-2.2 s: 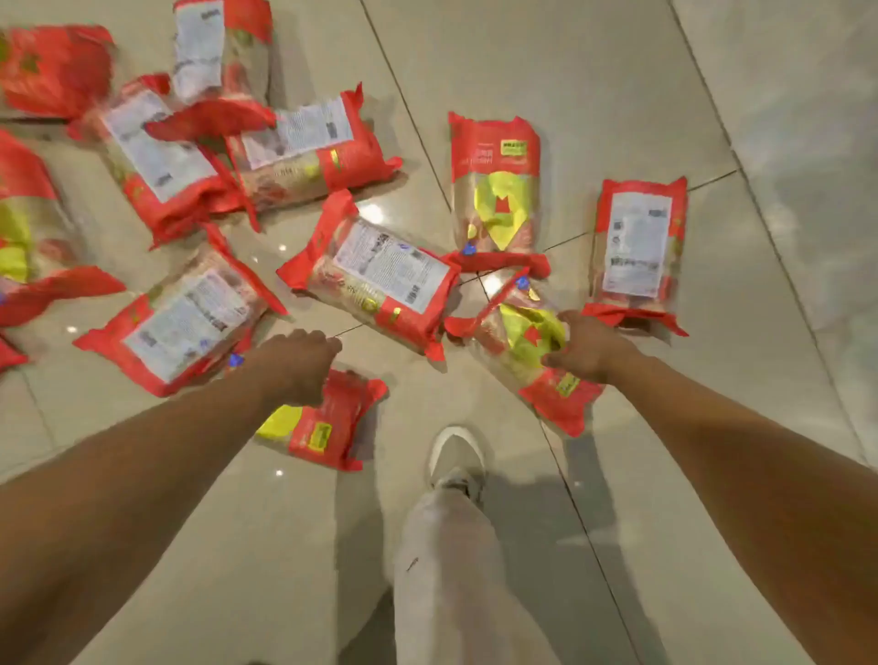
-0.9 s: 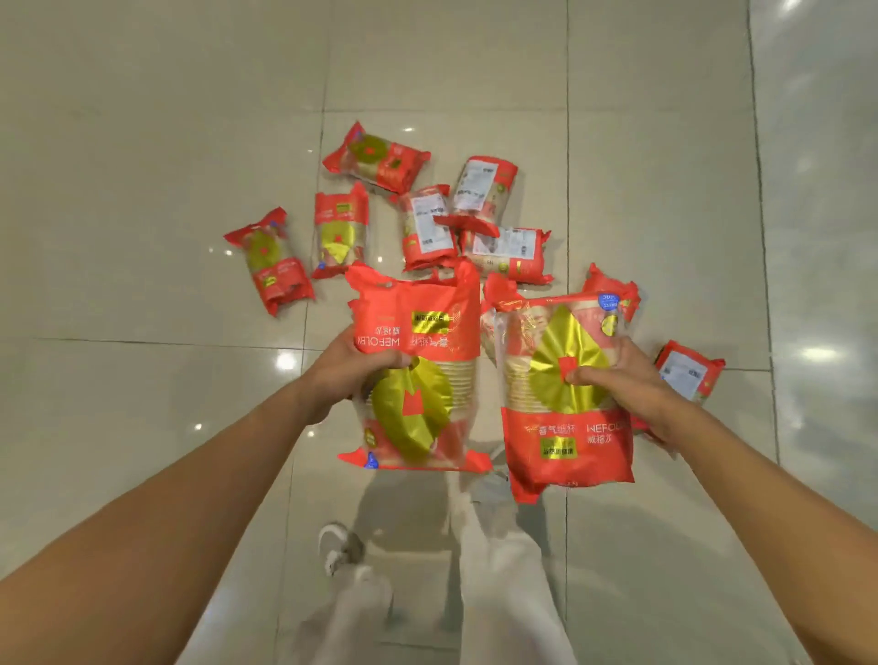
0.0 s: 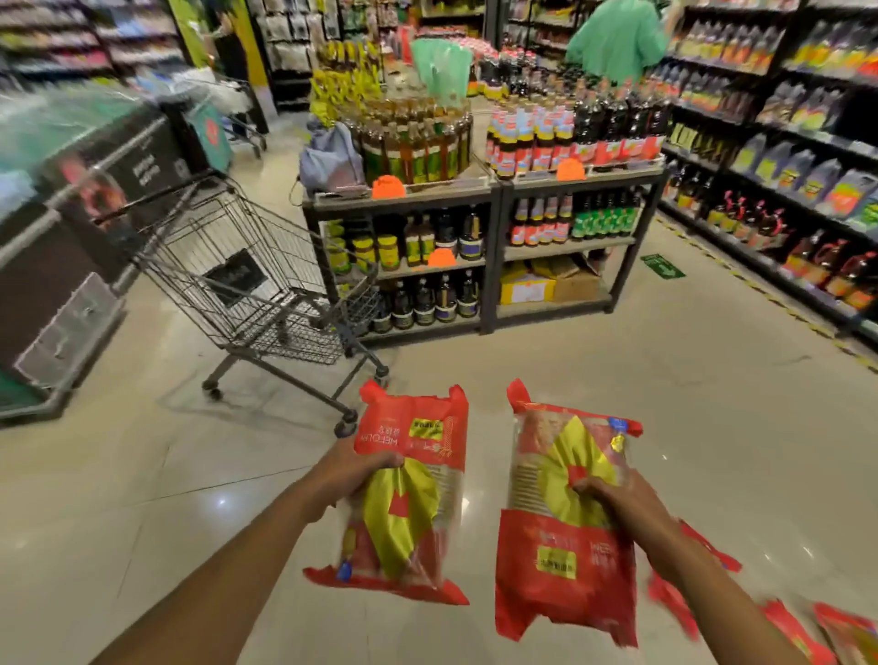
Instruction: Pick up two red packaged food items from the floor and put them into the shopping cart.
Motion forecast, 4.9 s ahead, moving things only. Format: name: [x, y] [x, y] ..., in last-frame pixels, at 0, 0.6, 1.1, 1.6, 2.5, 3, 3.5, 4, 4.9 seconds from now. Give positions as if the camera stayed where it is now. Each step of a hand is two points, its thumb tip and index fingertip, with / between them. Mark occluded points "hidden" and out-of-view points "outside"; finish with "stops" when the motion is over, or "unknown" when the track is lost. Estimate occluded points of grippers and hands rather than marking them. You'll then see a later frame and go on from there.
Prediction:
red and gold package: [402, 494] [253, 330] [180, 260] [197, 221] [290, 302] [285, 297] stops
red and gold package: [568, 514] [363, 314] [268, 250] [265, 237] [319, 314] stops
left hand: [407, 459]/[400, 445] [242, 300]/[239, 299] [172, 238]/[172, 242] [199, 206]/[200, 214] [291, 290]/[288, 296] [280, 285]/[278, 288] [263, 218]/[272, 214] [296, 250]/[328, 244] [553, 503]/[596, 508]
right hand: [573, 489]/[579, 479] [361, 291]/[359, 284] [264, 232]/[265, 228] [263, 217]/[275, 221] [318, 305]/[327, 307] [315, 288]/[335, 299] [264, 218]/[286, 228] [286, 264]/[314, 277] [529, 604]/outside

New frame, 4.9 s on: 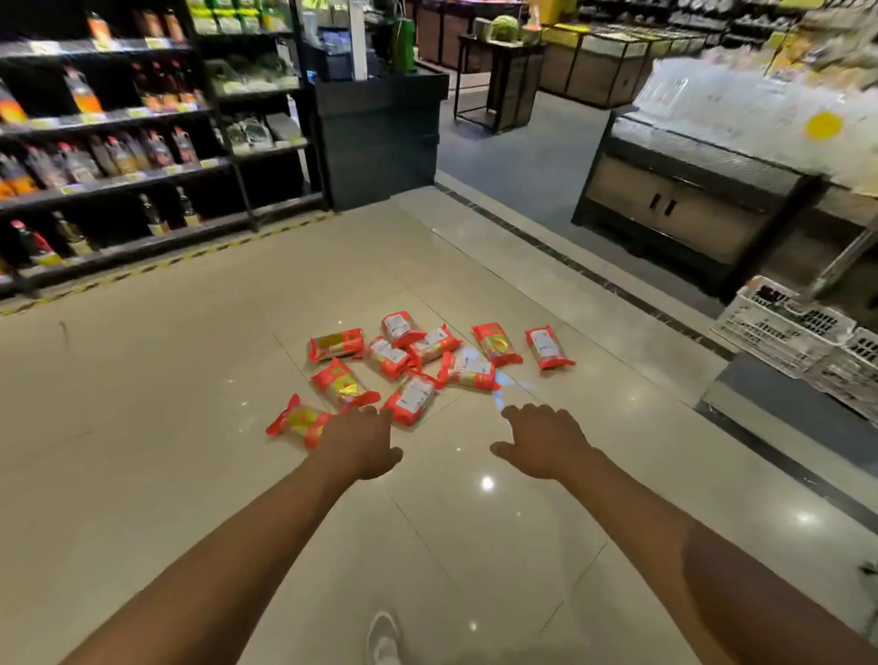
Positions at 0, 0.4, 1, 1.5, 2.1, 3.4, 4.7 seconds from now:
red and gold package: [413, 398] [413, 398] [413, 398] [416, 396] [409, 383] outside hidden
red and gold package: [471, 370] [471, 370] [471, 370] [467, 372] [464, 361] [263, 479] hidden
left hand: [401, 450]/[386, 419] [410, 333]/[400, 317] [427, 315]/[418, 311] [416, 390]/[403, 383] [412, 368]/[398, 374] outside unknown
right hand: [490, 444]/[507, 416] [479, 328]/[491, 320] [467, 308]/[472, 308] [465, 368]/[465, 359] [458, 352]/[458, 356] [242, 458]/[214, 478] unknown

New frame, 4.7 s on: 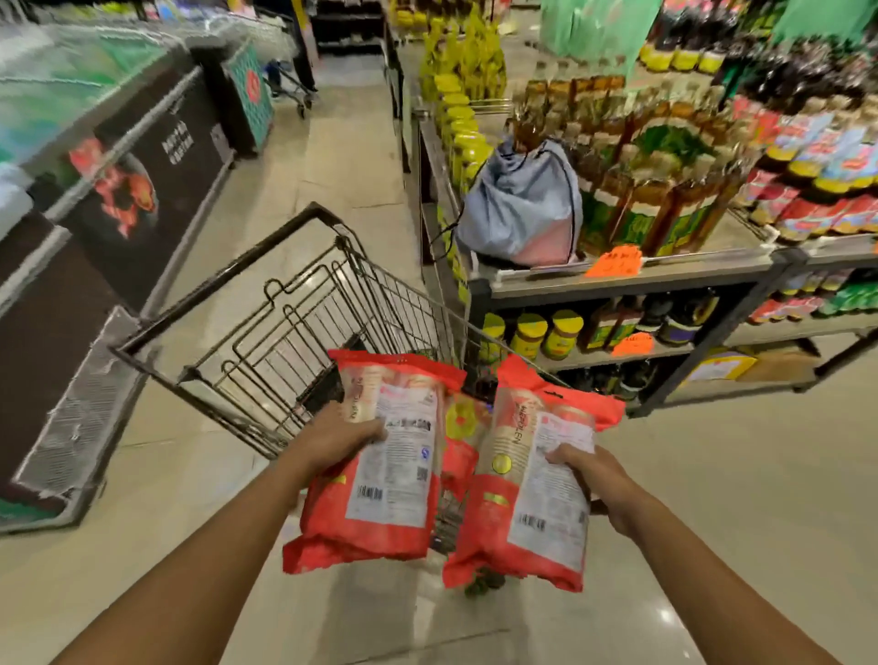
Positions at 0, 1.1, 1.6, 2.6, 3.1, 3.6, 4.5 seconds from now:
red and gold package: [384, 459] [400, 401] stops
red and gold package: [532, 480] [511, 465] [511, 472] stops
left hand: [392, 432]/[380, 430] [406, 387]/[390, 388] [413, 367]/[419, 355] outside outside outside outside
right hand: [550, 460]/[547, 456] [512, 459]/[523, 456] [481, 387]/[498, 404] outside unknown

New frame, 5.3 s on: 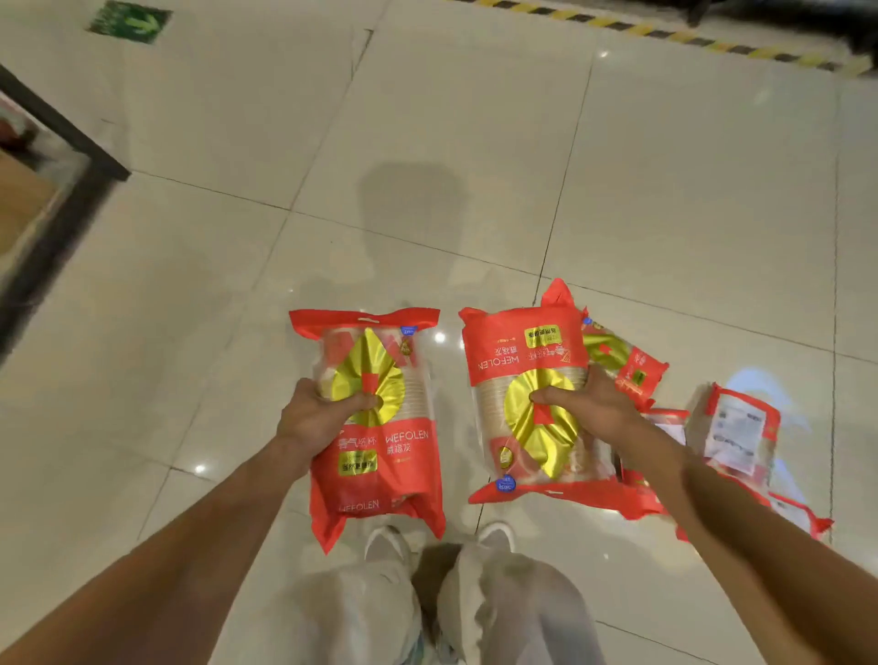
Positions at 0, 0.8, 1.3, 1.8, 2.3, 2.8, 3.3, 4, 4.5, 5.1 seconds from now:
red and gold package: [370, 422] hidden hidden hidden hidden outside outside outside stops
red and gold package: [539, 404] hidden hidden hidden hidden outside outside outside stops

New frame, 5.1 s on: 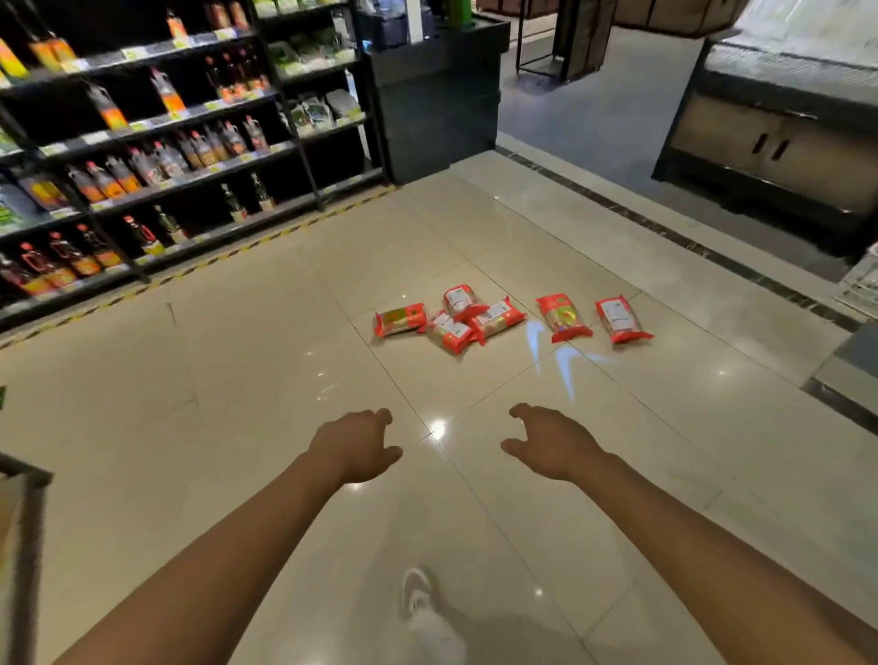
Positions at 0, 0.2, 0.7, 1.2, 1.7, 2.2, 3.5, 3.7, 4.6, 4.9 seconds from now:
red and gold package: [449, 330] [449, 330] [449, 330] [449, 330] [451, 329] [447, 309] [485, 480] outside hidden hidden
red and gold package: [462, 302] [462, 302] [462, 302] [462, 302] [464, 304] [469, 285] [343, 419] [345, 545] outside hidden
left hand: [400, 445]/[388, 414] [413, 351]/[401, 333] [431, 243]/[425, 238] [444, 271]/[433, 276] [451, 326]/[441, 339] [444, 306]/[437, 313] [477, 503]/[460, 546] outside unknown
right hand: [503, 440]/[512, 408] [493, 347]/[503, 328] [489, 239]/[499, 236] [471, 251]/[474, 252] [464, 302]/[474, 299] [468, 280]/[472, 277] [385, 353]/[353, 354] [396, 476]/[358, 478] unknown

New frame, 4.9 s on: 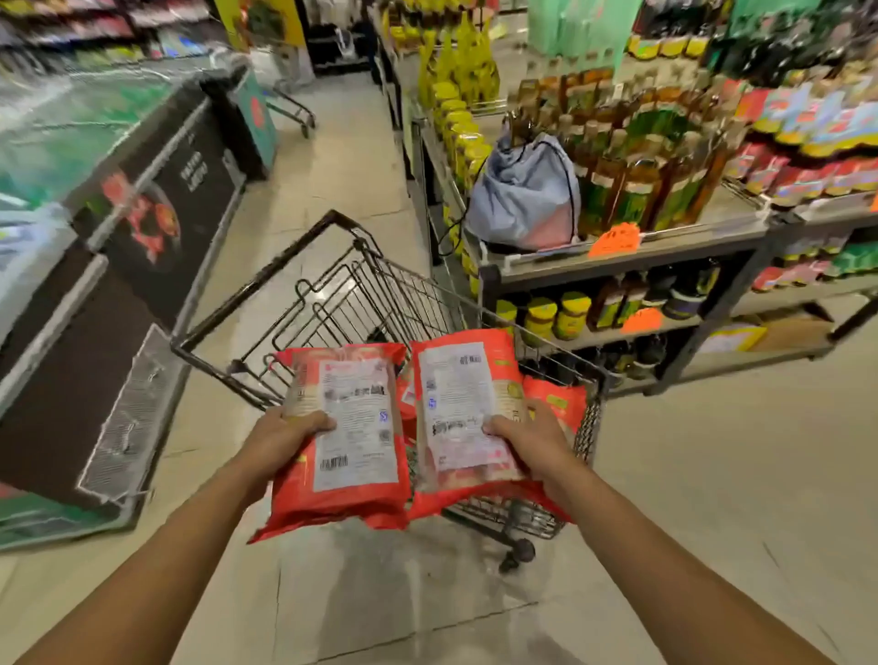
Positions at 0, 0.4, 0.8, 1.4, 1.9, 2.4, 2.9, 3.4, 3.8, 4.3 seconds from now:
red and gold package: [343, 436] [405, 349] [425, 358] [426, 336] [426, 336] hidden hidden hidden hidden hidden
left hand: [336, 425]/[331, 418] [399, 353]/[393, 347] [417, 364]/[415, 356] [414, 344]/[422, 330] [532, 388]/[556, 366] outside unknown
right hand: [486, 422]/[509, 400] [481, 391]/[503, 386] [471, 398]/[495, 390] [461, 362]/[483, 353] [555, 456]/[599, 466] outside unknown

